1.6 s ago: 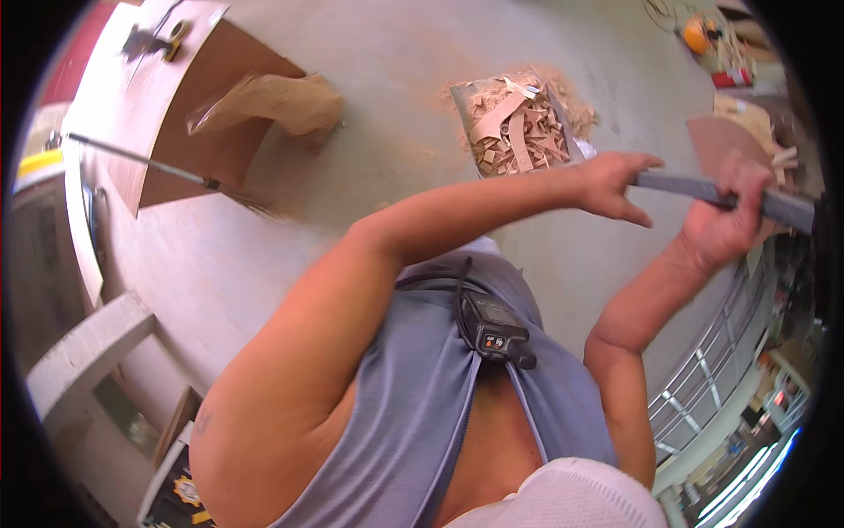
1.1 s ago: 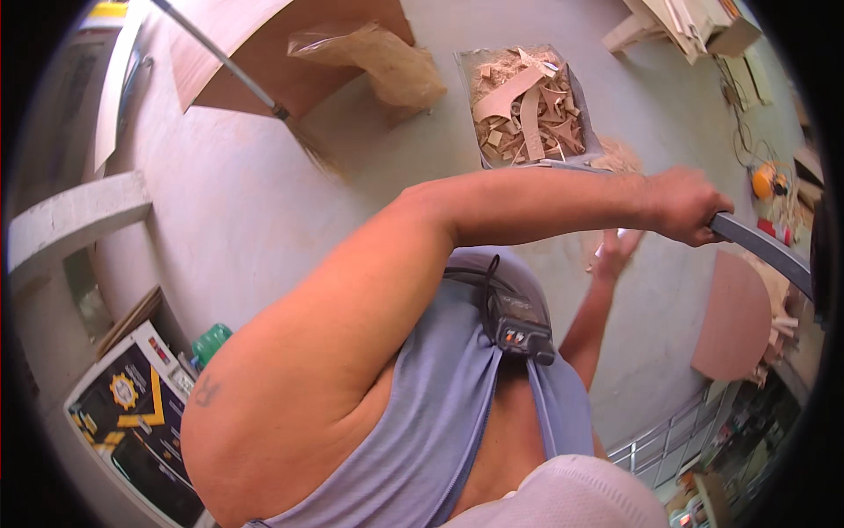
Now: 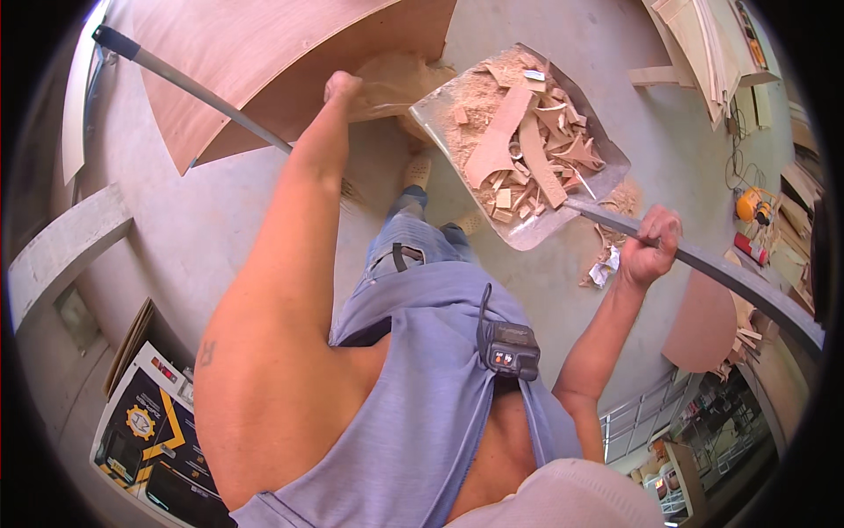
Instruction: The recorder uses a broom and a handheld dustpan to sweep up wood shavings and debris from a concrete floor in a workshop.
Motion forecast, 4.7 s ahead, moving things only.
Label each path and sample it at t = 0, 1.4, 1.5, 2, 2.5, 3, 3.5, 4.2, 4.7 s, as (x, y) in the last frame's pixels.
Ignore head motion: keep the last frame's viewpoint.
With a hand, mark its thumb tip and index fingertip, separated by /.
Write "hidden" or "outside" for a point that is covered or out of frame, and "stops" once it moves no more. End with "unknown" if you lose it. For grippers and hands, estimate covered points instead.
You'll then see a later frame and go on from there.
long-handled metal dustpan: (527, 152) (543, 147) (545, 156) (541, 157) (546, 165) (535, 147) (557, 126) (601, 179) (593, 338)
translucent brown plastic bag: (393, 87) (487, 73) (458, 75) (495, 80) (482, 97) (480, 97) (466, 77) (417, 62) (418, 69)
heap of plywood offcuts: (525, 143) (539, 142) (543, 145) (536, 138) (529, 121) (496, 110) hidden hidden hidden
left hand: (365, 79)/(355, 79) (495, 65)/(494, 60) (457, 61)/(460, 56) (526, 54)/(525, 50) (532, 57)/(534, 53) (493, 34)/(493, 37) (453, 10)/(446, 10) outside/(347, 8) (376, 199)/(366, 195)
right hand: (671, 222)/(657, 243) (655, 172)/(651, 193) (658, 174)/(654, 194) (603, 132)/(605, 158) (550, 54)/(563, 76) (536, 27)/(560, 52) (613, 32)/(638, 68) (667, 280)/(657, 284) (606, 370)/(591, 372)

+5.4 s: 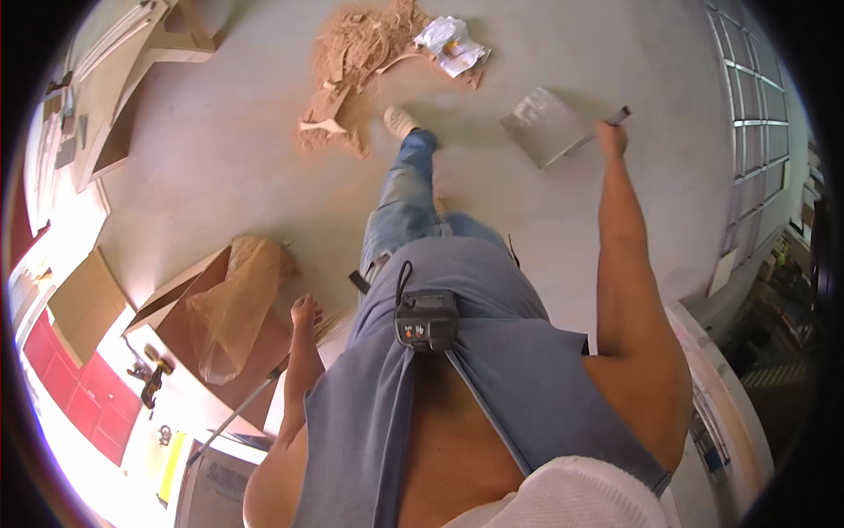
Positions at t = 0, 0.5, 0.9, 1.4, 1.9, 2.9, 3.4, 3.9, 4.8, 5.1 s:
long-handled metal dustpan: (549, 128) (502, 68) (409, 38) (386, 46) (397, 39) (309, 157) (310, 218) (310, 151) (285, 134) (267, 171)
translucent brown plastic bag: (240, 306) (240, 306) (240, 306) (240, 306) (240, 306) (240, 306) (240, 306) (278, 185) (307, 135) (309, 126)
crumpled white paper wrapper: (451, 45) (451, 45) (408, 41) (375, 44) (380, 44) (316, 75) (289, 110) (272, 105) (291, 82) (270, 91)
left hand: (308, 295)/(309, 296) (285, 218)/(291, 221) (311, 256)/(315, 259) (343, 249)/(347, 253) (345, 238)/(347, 242) (394, 350)/(396, 344) (392, 334)/(397, 330) (232, 257)/(235, 280) (270, 203)/(263, 198) (253, 187)/(252, 185)
right hand: (599, 119)/(605, 129) (530, 35)/(538, 43) (399, 7)/(410, 11) (462, 33)/(462, 30) (465, 34)/(466, 33) outside unknown

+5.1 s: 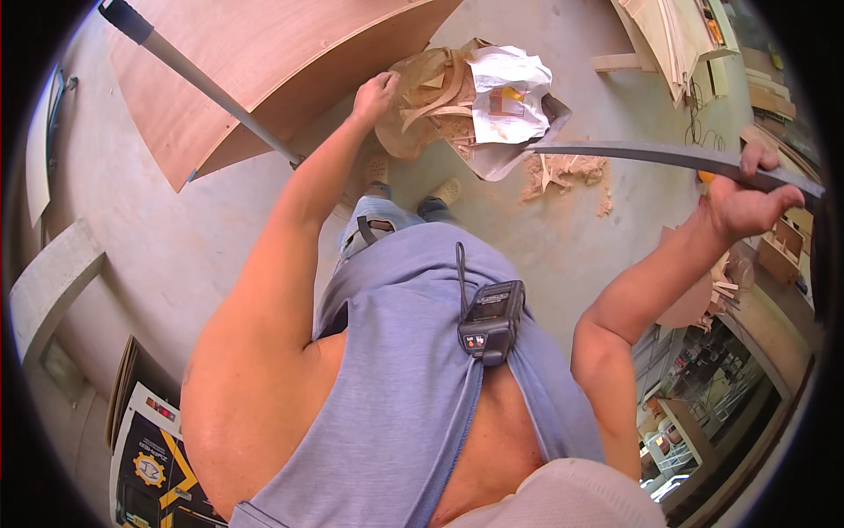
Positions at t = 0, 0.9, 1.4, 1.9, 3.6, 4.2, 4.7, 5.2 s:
long-handled metal dustpan: (508, 139) (509, 137) (502, 139) (514, 114) hidden hidden (531, 141) (511, 142)
translucent brown plastic bag: (422, 99) (431, 107) (427, 95) (425, 88) (423, 100) (403, 85) (406, 91) (414, 92)
crumpled white paper wrapper: (509, 95) (518, 89) (507, 97) (511, 79) (433, 98) (413, 79) (405, 89) (437, 86)
left hand: (396, 79)/(391, 74) (480, 58)/(468, 47) (391, 115)/(388, 113) (414, 98)/(412, 90) (367, 106)/(369, 104) (339, 94)/(344, 95) (351, 100)/(348, 106) (390, 95)/(389, 102)
right hand: (795, 207)/(776, 158) (781, 138)/(763, 114) (776, 144)/(758, 122) (702, 13)/(672, 31) unknown

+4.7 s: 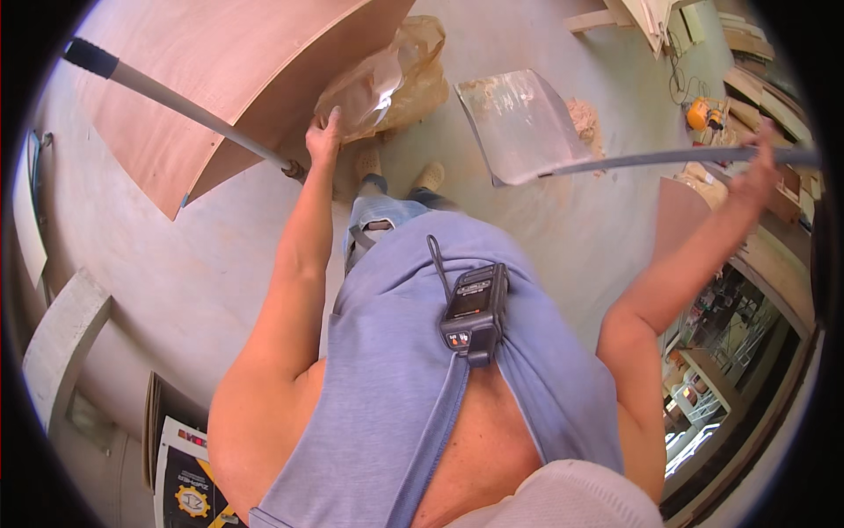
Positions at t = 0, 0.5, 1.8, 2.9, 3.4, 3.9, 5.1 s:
long-handled metal dustpan: (524, 128) (491, 124) (480, 129) stops
translucent brown plastic bag: (385, 82) (415, 78) (407, 82) (446, 71) (415, 75) (376, 88) (366, 83)
crumpled white paper wrapper: (384, 87) (417, 79) (406, 85) hidden hidden hidden hidden
left hand: (329, 109)/(327, 114) (370, 97)/(369, 104) (352, 104)/(355, 113) (383, 20)/(385, 23) (351, 46)/(353, 50) (327, 89)/(280, 103) (301, 98)/(289, 106)
right hand: (760, 122)/(754, 131) (551, 151)/(553, 155) (436, 103)/(446, 96) (523, 90)/(519, 84) (479, 101)/(477, 102) (433, 126)/(442, 116) (442, 23)/(459, 16)

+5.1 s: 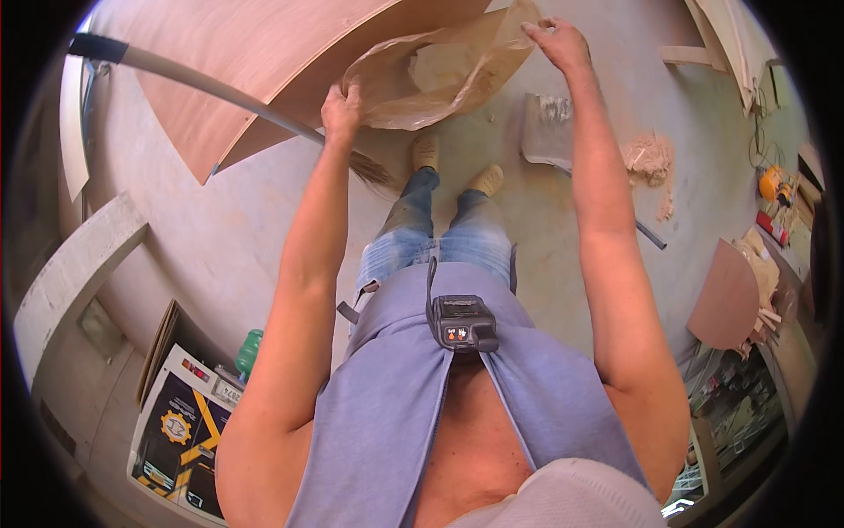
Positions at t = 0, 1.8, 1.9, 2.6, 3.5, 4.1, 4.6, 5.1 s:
long-handled metal dustpan: (549, 132) (549, 132) (549, 132) (514, 153) (534, 191) (597, 179) (594, 180) (583, 176)
broom with blue grip: (251, 104) (547, 423) (535, 419) (578, 373) (659, 340) (678, 298) (635, 295) (648, 312)
translucent brown plastic bag: (438, 73) (423, 114) stops
pile of sawdust and shavings: (649, 158) (649, 158) (649, 158) (649, 158) (649, 158) (649, 158) (627, 189) (631, 195)
left hand: (359, 78)/(347, 83) (580, 210)/(568, 206) (575, 192)/(562, 187) (519, 180)/(523, 186) (536, 219)/(536, 220) (611, 201)/(609, 200) (601, 203)/(602, 206) (592, 204)/(591, 207)
right hand: (533, 24)/(554, 20) (557, 430)/(558, 428) (550, 434)/(551, 433) (576, 381)/(577, 381) (658, 368)/(663, 361) (681, 281)/(679, 278) (650, 295)/(649, 287) (660, 333)/(662, 322)

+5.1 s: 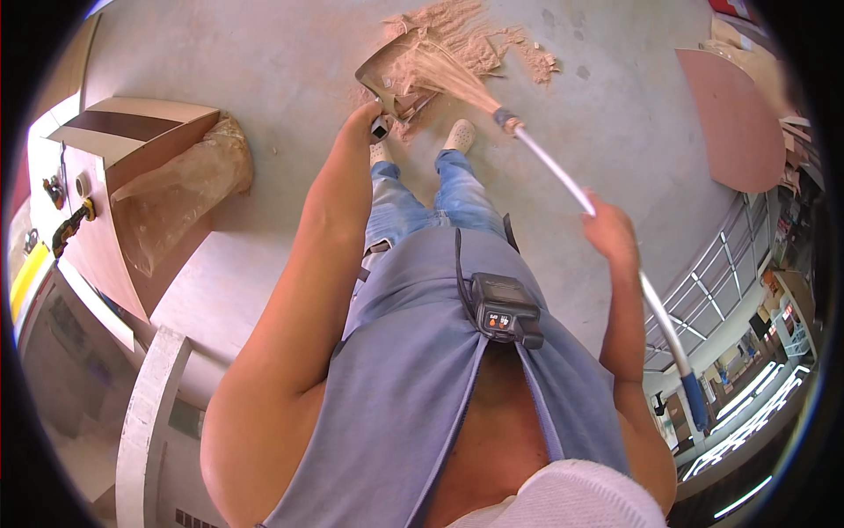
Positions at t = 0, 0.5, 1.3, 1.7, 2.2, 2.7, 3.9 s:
long-handled metal dustpan: (396, 79) (409, 78) (372, 99) (340, 134) (305, 229) (268, 285) (207, 121)
broom with blue grip: (570, 185) (576, 182) (513, 243) (547, 219) (500, 194) (355, 229) hidden
pile of sawdust and shavings: (435, 55) (433, 61) (396, 78) (367, 95) (318, 177) (286, 218) (218, 109)
left hand: (384, 109)/(383, 114) (383, 120)/(385, 125) (373, 130)/(370, 134) (338, 200)/(335, 205) (345, 281)/(343, 289) (329, 292)/(328, 296) (262, 249)/(267, 242)
right hand: (590, 214)/(589, 192) (569, 176)/(569, 171) (538, 292)/(554, 285) (568, 258)/(573, 261) (524, 223)/(528, 216) (418, 231)/(421, 206) outside

